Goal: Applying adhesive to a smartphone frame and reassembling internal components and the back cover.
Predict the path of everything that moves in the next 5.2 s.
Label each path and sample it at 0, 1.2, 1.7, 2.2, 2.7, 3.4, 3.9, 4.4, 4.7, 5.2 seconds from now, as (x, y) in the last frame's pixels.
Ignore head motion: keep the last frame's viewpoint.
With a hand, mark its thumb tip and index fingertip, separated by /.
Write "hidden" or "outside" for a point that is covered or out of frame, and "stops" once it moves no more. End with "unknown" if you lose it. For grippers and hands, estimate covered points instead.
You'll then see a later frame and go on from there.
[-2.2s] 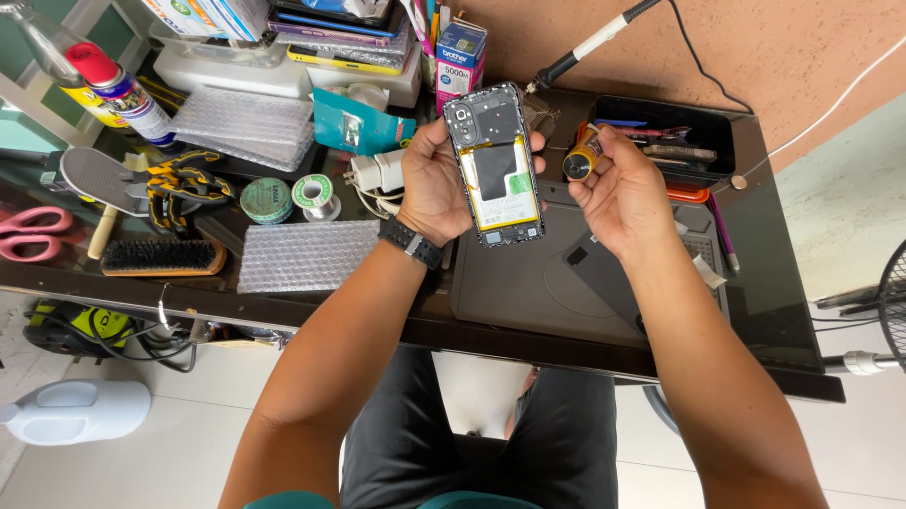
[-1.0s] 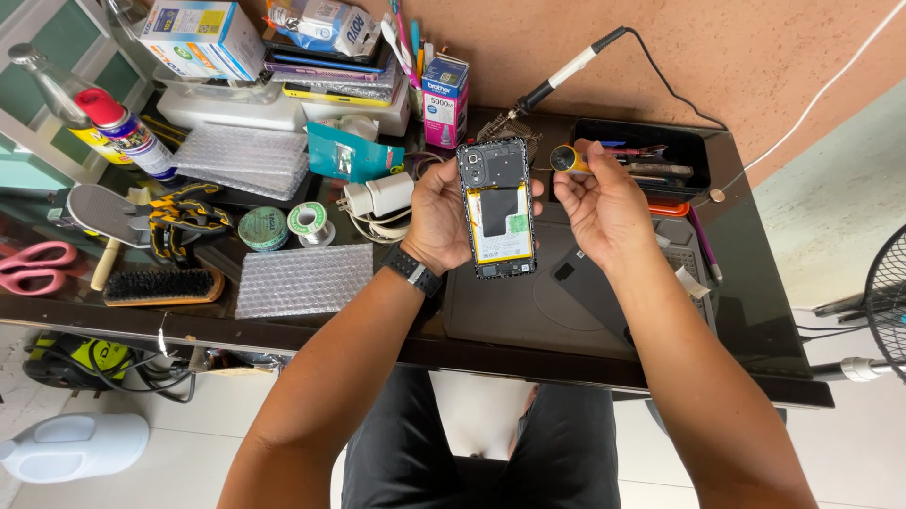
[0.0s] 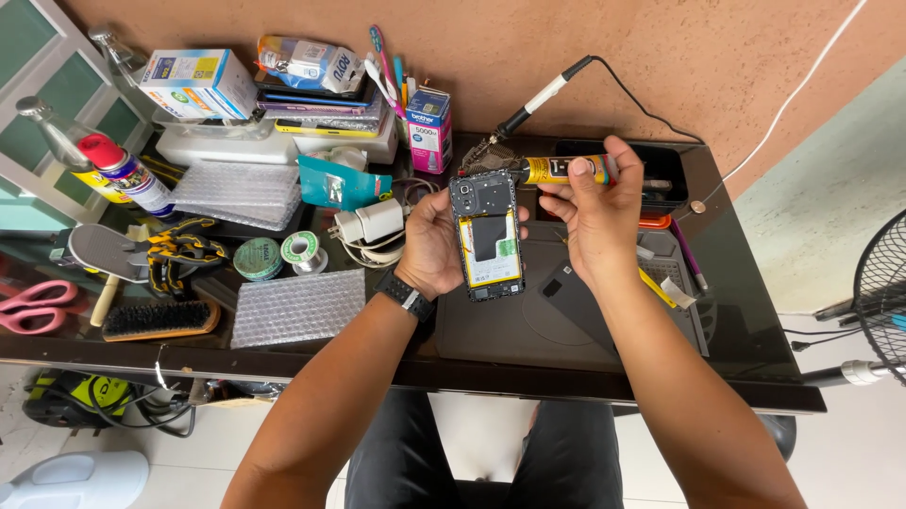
opened smartphone with exposed battery: (488, 235) (484, 238) (490, 239) (503, 273) stops
yellow adhesive tube: (566, 170) (565, 172) (558, 178) (567, 178) (557, 184) (553, 187) (548, 190) (555, 185) stops
left hand: (457, 188)/(504, 187) (455, 194)/(499, 188) (461, 190)/(504, 190) (500, 216)/(535, 241) stops
right hand: (582, 160)/(608, 143) (578, 166)/(615, 135) (562, 180)/(618, 136) (565, 178)/(639, 119) (551, 188)/(615, 125) (545, 192)/(606, 130) (538, 196)/(594, 132) (547, 191)/(607, 130) stops

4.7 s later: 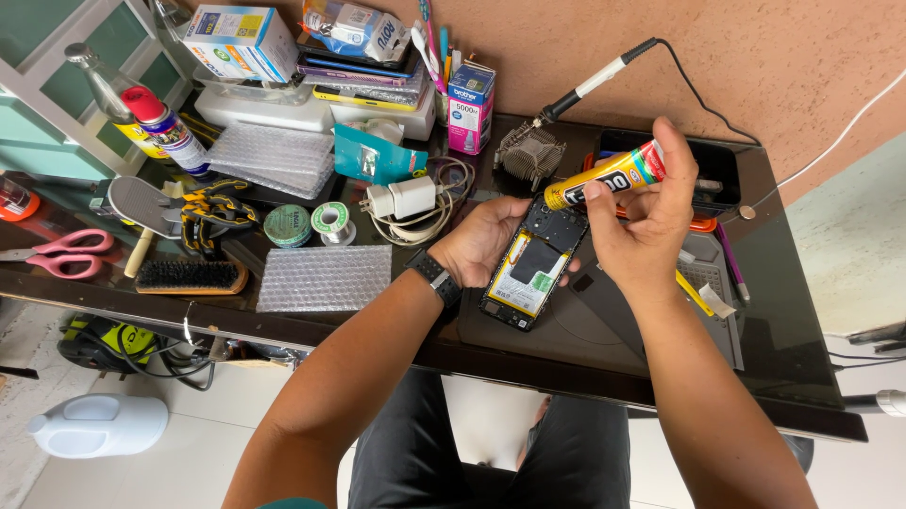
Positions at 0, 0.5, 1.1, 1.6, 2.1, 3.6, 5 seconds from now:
opened smartphone with exposed battery: (535, 264) (535, 264) (535, 264) (534, 263) (529, 254) (518, 234) (516, 271)
yellow adhesive tube: (603, 177) (602, 177) (600, 178) (642, 156) (669, 128) (598, 305) (593, 297)
left hand: (539, 203)/(571, 228) (539, 202)/(570, 228) (539, 202)/(572, 227) (532, 201)/(578, 236) (521, 192)/(566, 220) (442, 181)/(544, 200) (520, 201)/(518, 196)
right hand: (593, 183)/(671, 122) (593, 184)/(669, 123) (590, 184)/(665, 121) (632, 157)/(709, 142) (703, 132)/(693, 157) (607, 311)/(586, 275) (589, 312)/(594, 276)

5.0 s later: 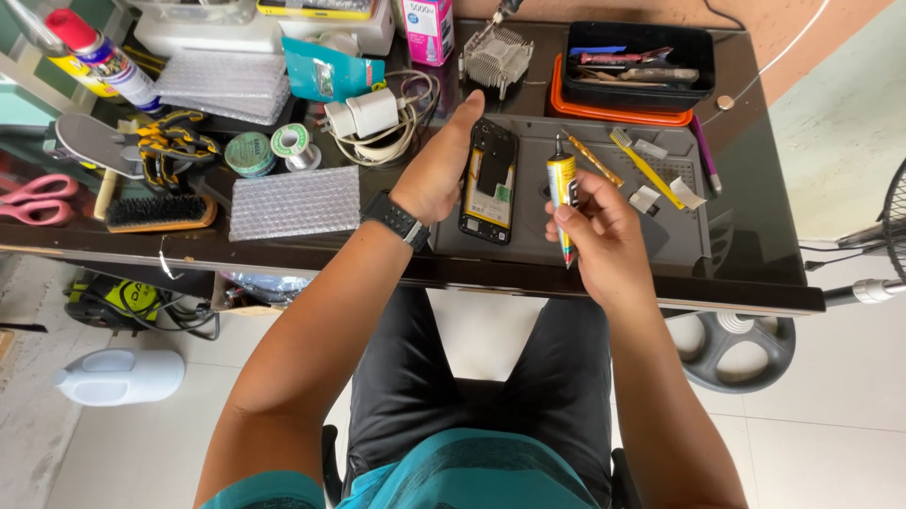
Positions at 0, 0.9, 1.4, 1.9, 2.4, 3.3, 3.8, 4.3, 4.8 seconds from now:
yellow adhesive tube: (563, 195) (555, 198) (558, 162) (542, 94) (404, 34) (413, 98) (427, 106) stops
small white tube cap: hidden hidden (469, 113) (469, 113) (469, 113) (460, 73) (461, 59) (461, 65) (454, 66)
left hand: (476, 89)/(483, 96) (480, 87)/(467, 124) (555, 153)/(543, 121) (545, 107)/(556, 95) (435, 32)/(424, 37) (438, 97)/(429, 97) (446, 110)/(438, 108) stops
right hand: (560, 209)/(565, 174) (553, 212)/(562, 180) (545, 176)/(570, 141) (649, 139)/(647, 127) (558, 132)/(550, 124) (462, 77)/(443, 61) (470, 43)/(465, 38) (469, 49)/(463, 39) (462, 58)/(455, 48)

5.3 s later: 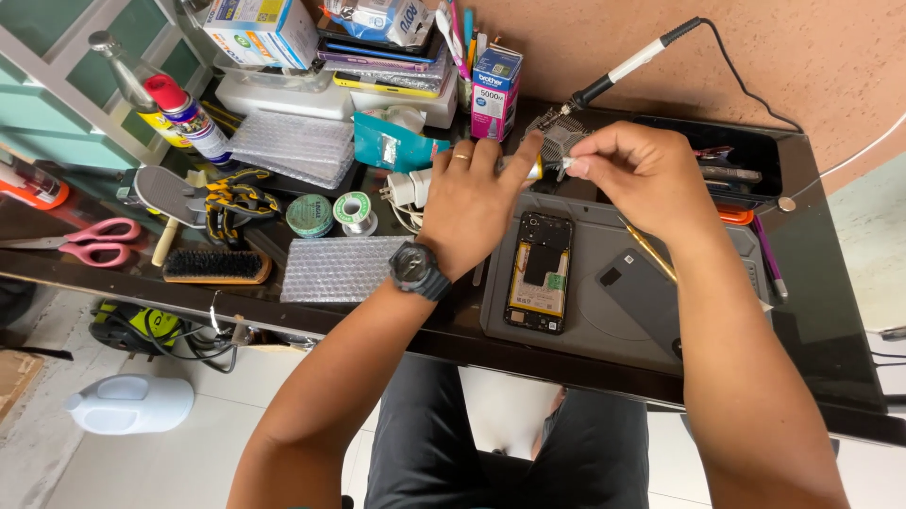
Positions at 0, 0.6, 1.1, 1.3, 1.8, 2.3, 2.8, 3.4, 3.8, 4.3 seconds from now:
yellow adhesive tube: (531, 170) (532, 169) (529, 177) (527, 182) (528, 187) (521, 183) (526, 187) (517, 180) stops
small white tube cap: (566, 163) (568, 162) (563, 169) (562, 174) (552, 177) (563, 169) (549, 179) (573, 165) (608, 152) (618, 159)
left hand: (526, 172)/(537, 134) (529, 175)/(536, 139) (527, 189)/(532, 150) (528, 194)/(534, 153) (533, 195)/(537, 154) (527, 193)/(527, 153) (529, 196)/(533, 159) (512, 186)/(524, 154) stops
right hand: (578, 163)/(573, 149) (579, 162)/(576, 148) (572, 175)/(571, 162) (568, 182)/(570, 167) (562, 184)/(556, 169) (574, 175)/(571, 162) (557, 187)/(554, 173) (578, 175)/(583, 159) (622, 146)/(609, 147) (632, 141)/(613, 145)

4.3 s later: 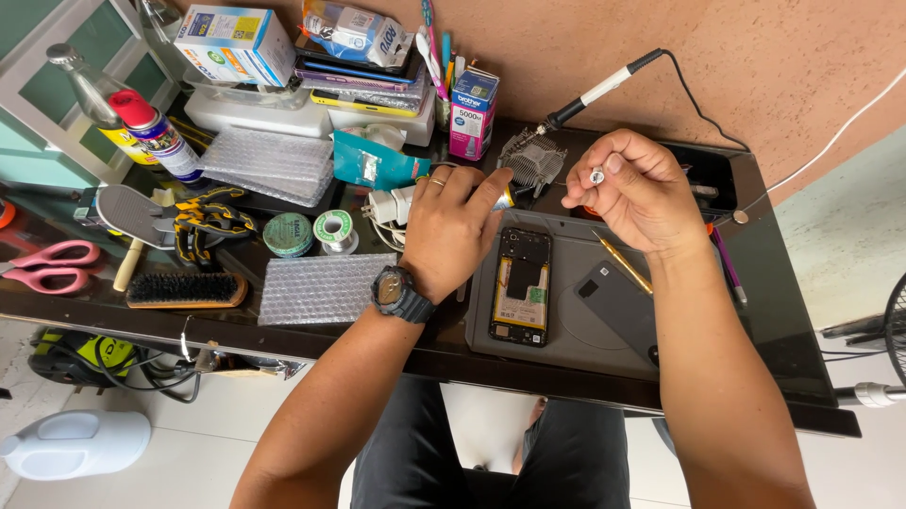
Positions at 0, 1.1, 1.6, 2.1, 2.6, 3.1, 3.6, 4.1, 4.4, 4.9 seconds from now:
yellow adhesive tube: (503, 199) (483, 202) (455, 183) (402, 159) (431, 172) (455, 195) (458, 198) (459, 200) (448, 190) (423, 170)
small white tube cap: (596, 177) (523, 196) (498, 178) (444, 150) (473, 167) (494, 195) (495, 199) (496, 200) (486, 191) (466, 158)
metal tweezers: (462, 291) (462, 291) (462, 291) (469, 276) (536, 187) (552, 214) (540, 227) (547, 226) (550, 224) (520, 209)
left hand: (494, 203)/(509, 173) (524, 203)/(518, 195) (502, 189)/(494, 179) (450, 161)/(439, 148) (480, 176)/(467, 157) (499, 192)/(493, 187) (501, 195)/(496, 193) (501, 197)/(497, 195) (492, 187)/(485, 185) (472, 168)/(461, 151)
right hand: (609, 160)/(591, 163) (620, 158)/(610, 164) (681, 250)/(670, 247) (493, 254)/(479, 265) (525, 210)/(533, 168) (513, 211)/(528, 202) (512, 212)/(517, 209) (513, 211)/(524, 215) (512, 214)/(524, 218) (493, 216)/(493, 206)

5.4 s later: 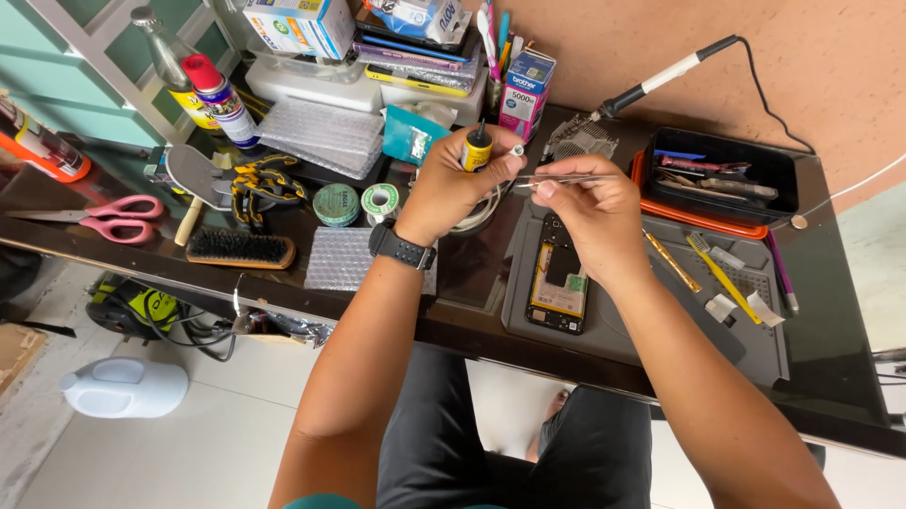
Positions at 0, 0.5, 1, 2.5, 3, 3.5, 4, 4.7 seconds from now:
yellow adhesive tube: (476, 150) (473, 149) (500, 172) (508, 188) (509, 188) (514, 198) stops
small white tube cap: (517, 150) (513, 145) (540, 174) (559, 178) (556, 182) (543, 195) stops
metal tweezers: (568, 180) (596, 168) (602, 176) (605, 166) (601, 170) (590, 202) (579, 194) (576, 194)
left hand: (520, 155)/(516, 136) (515, 152)/(512, 137) (548, 179)/(548, 158) (516, 189)/(536, 175) (516, 190)/(535, 175) (512, 198)/(530, 182) stops
right hand: (544, 183)/(549, 170) (577, 157)/(574, 159) (542, 179)/(549, 158) (576, 177)/(567, 171) (572, 179)/(564, 173) (552, 194)/(551, 188) (559, 187)/(564, 210) (556, 183)/(554, 195)

